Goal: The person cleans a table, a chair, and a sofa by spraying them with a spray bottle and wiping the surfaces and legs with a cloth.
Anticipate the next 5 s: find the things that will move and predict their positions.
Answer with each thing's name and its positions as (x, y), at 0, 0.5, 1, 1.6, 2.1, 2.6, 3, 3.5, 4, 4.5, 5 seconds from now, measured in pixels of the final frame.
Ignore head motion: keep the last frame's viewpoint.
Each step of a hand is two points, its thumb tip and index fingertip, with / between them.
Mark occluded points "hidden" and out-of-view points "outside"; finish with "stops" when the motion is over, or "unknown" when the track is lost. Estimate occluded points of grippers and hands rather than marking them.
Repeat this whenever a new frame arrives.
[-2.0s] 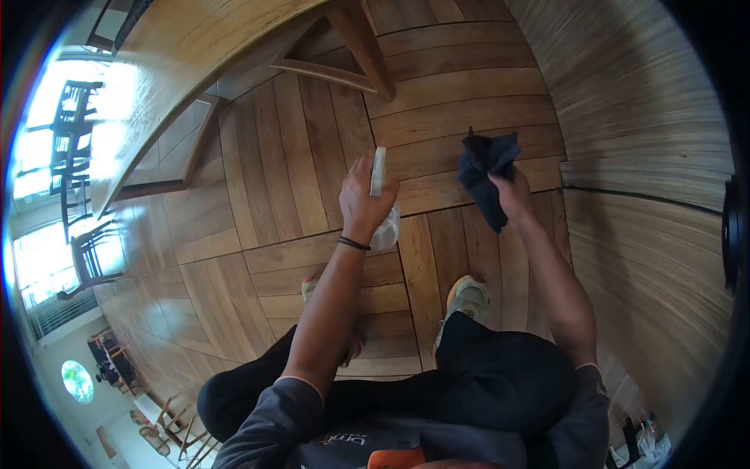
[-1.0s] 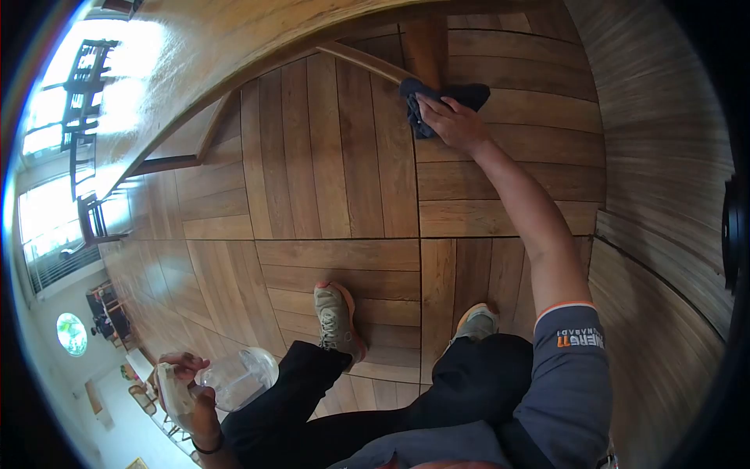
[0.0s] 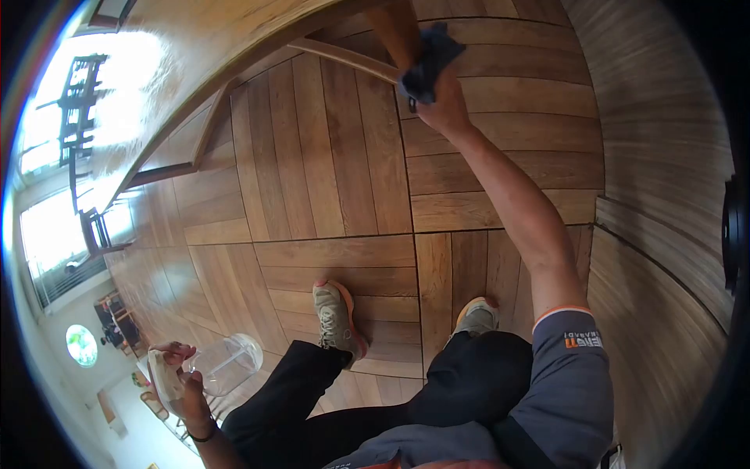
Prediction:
clear spray bottle with white trigger: (209, 368) (209, 362) (202, 362) (201, 373) (200, 370) (198, 383) (200, 399) outside (214, 451) (176, 378) (155, 289)
dark blue cleaning cloth: (429, 64) (426, 67) (424, 33) (427, 57) (426, 64) (427, 55) (423, 98) (523, 100) outside outside hidden
left hand: (195, 370)/(177, 357) (195, 366)/(175, 349) (188, 367)/(167, 346) (186, 378)/(165, 359) (177, 378)/(153, 357) (178, 394)/(154, 371) (174, 412)/(145, 390) outside/(228, 465) (227, 456)/(210, 451) (193, 384)/(168, 369) (170, 294)/(152, 262)
right hand: (402, 79)/(420, 46) (403, 79)/(422, 45) (416, 14)/outside (400, 75)/(407, 48) (392, 78)/(407, 55) (398, 82)/(406, 57) (434, 104)/(412, 83) (535, 94)/(516, 84) (382, 1)/outside outside unknown

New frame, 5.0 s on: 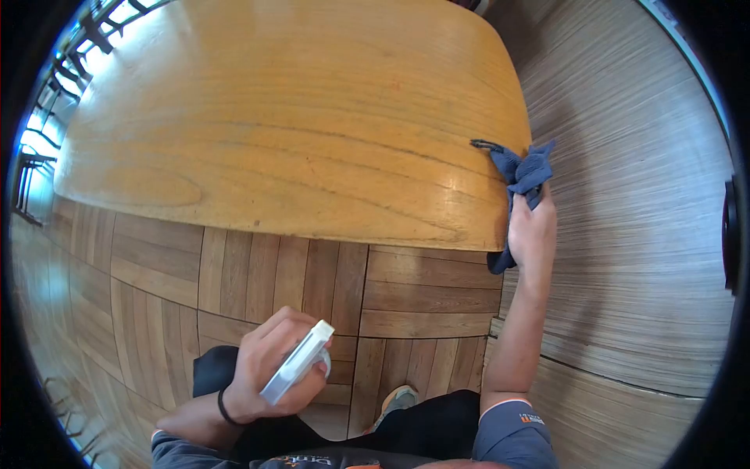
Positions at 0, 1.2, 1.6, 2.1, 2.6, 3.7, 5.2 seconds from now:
clear spray bottle with white trigger: (302, 366) (374, 383) (400, 7) (426, 44) (413, 44) (424, 55) (419, 54)
dark blue cleaning cloth: (523, 182) (523, 185) (501, 108) (433, 51) (395, 98) (409, 101) (409, 93)
left hand: (319, 370)/(322, 345) (315, 468)/(321, 278) unknown
right hand: (521, 185)/(527, 170) (536, 188)/(526, 177) (497, 111)/(492, 102) (430, 41)/(432, 32) (390, 104)/(390, 95) (399, 98)/(410, 90) (405, 97)/(396, 91)

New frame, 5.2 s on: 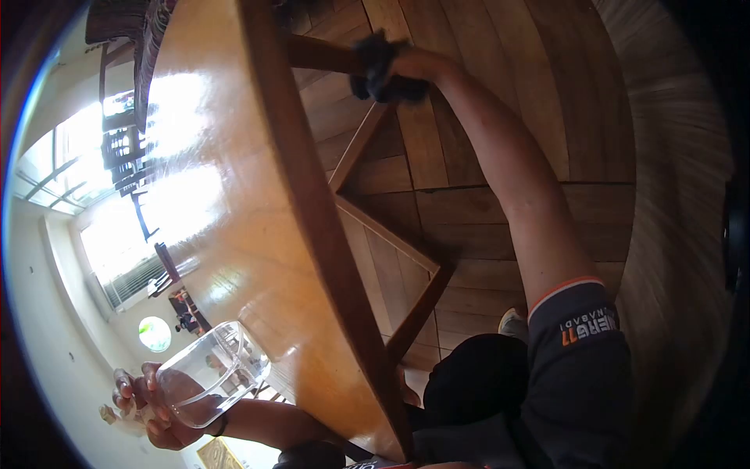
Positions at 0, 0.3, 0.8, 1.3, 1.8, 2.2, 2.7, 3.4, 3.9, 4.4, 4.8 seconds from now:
clear spray bottle with white trigger: (202, 378) (204, 372) (144, 413) (186, 462) outside outside (176, 465) (146, 392) (121, 323) (94, 276) (86, 239)
dark blue cleaning cloth: (382, 68) (425, 93) (567, 218) (656, 416) outside outside (152, 463) (113, 361) (107, 314) (89, 263) (86, 235)
left hand: (150, 423)/(120, 401) (160, 422)/(127, 393) (126, 414)/(91, 387) (182, 468)/(167, 464) outside outside (172, 464)/(169, 459) (142, 384)/(144, 385) (118, 319)/(118, 316) (92, 274)/(92, 270) (84, 239)/(84, 234)
right hand: (375, 89)/(363, 78) (406, 102)/(404, 75) (520, 155)/(491, 131) unknown

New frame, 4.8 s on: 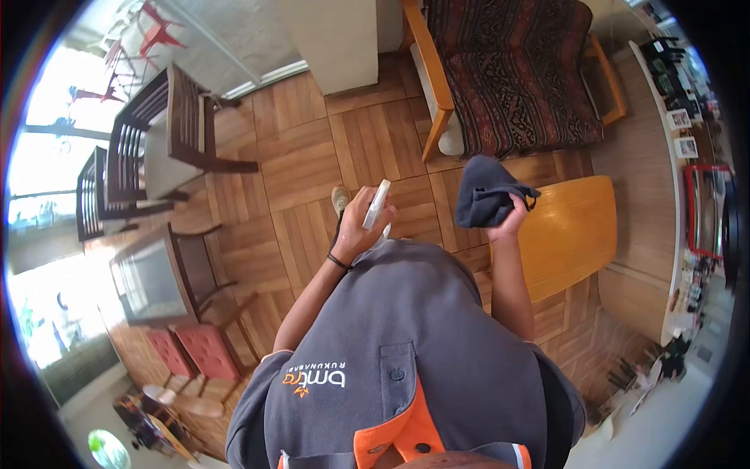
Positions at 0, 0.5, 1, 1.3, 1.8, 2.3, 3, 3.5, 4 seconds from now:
clear spray bottle with white trigger: (377, 213) (343, 90) (378, 41) (386, 29) (389, 34) (390, 73) (373, 67) (347, 40) (335, 42)
dark blue cleaning cloth: (491, 192) (473, 191) (498, 90) (503, 73) (471, 90) (477, 86) (452, 97) (422, 27) (405, 4)
left hand: (391, 209)/(387, 195) (356, 84)/(359, 76) (391, 30)/(385, 29) (396, 16)/(390, 15) (403, 20)/(398, 20) (406, 70)/(407, 68) (385, 69)/(386, 64) (352, 41)/(352, 38) (341, 43)/(340, 42)
right hand: (513, 190)/(503, 176) (497, 199)/(491, 183) (518, 91)/(512, 84) (519, 72)/(512, 70) (489, 89)/(484, 86) (493, 86)/(491, 84) (436, 96)/(447, 93) (410, 27)/(417, 17) (395, 2)/outside

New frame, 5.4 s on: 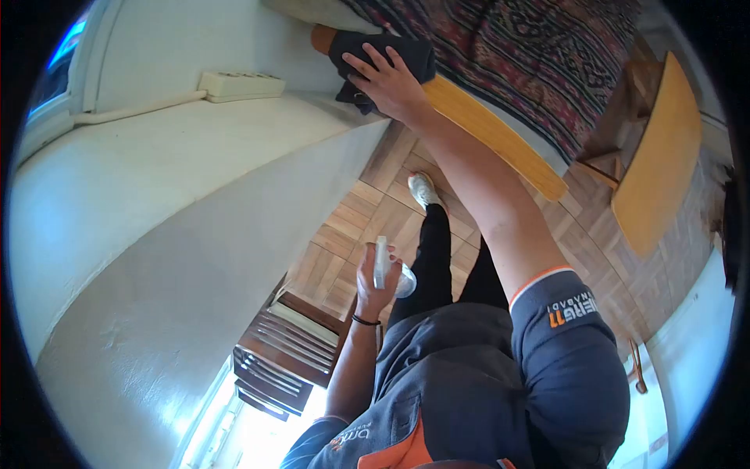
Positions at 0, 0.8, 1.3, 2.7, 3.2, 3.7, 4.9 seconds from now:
clear spray bottle with white trigger: (393, 272) (405, 284) (425, 314) (450, 156) (444, 158) (453, 176) (429, 199)
dark blue cleaning cloth: (381, 64) (545, 174) (545, 174) (385, 68) (537, 177) stops
left hand: (396, 264)/(390, 252) (410, 271)/(404, 260) (428, 302)/(426, 291) (451, 161)/(449, 145) (451, 160)/(451, 152) (456, 178)/(460, 171) (430, 200)/(437, 193)
right hand: (372, 90)/(352, 77) (524, 184)/(569, 177) (533, 192)/(563, 170) (368, 87)/(366, 76) (527, 170)/(524, 171) (519, 163)/(532, 164) (518, 163)/(532, 162)

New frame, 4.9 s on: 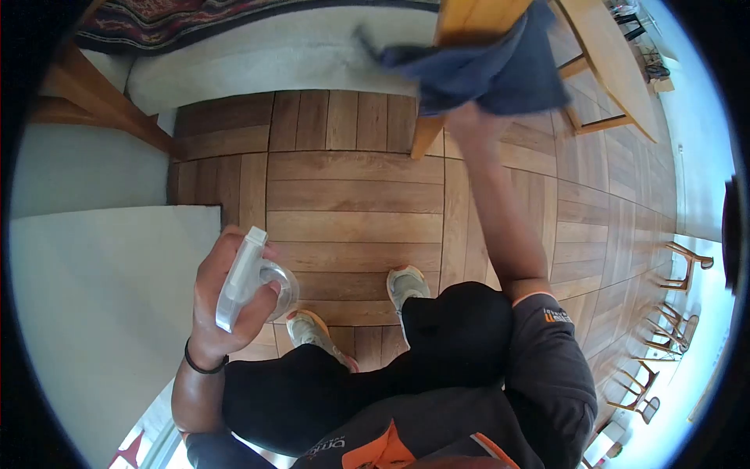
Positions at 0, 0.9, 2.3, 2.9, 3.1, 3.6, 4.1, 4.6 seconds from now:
clear spray bottle with white trigger: (258, 285) (250, 280) (160, 322) (114, 319) (111, 309) (100, 294) (108, 288) (114, 285)
dark blue cleaning cloth: (483, 70) (450, 129) (369, 99) (89, 126) (107, 125) (120, 77) hidden (102, 130)
left hand: (265, 288)/(266, 257) (255, 282)/(251, 252) (177, 326)/(160, 298) (120, 318)/(106, 295) (116, 308)/(103, 286) (105, 290)/(93, 271) (117, 286)/(107, 276) (124, 285)/(112, 271)
right hand: (432, 73)/(458, 53) (428, 134)/(425, 118) (369, 131)/(373, 101) (110, 137)/(76, 134) (128, 135)/(95, 133) (115, 108)/(113, 98) unknown

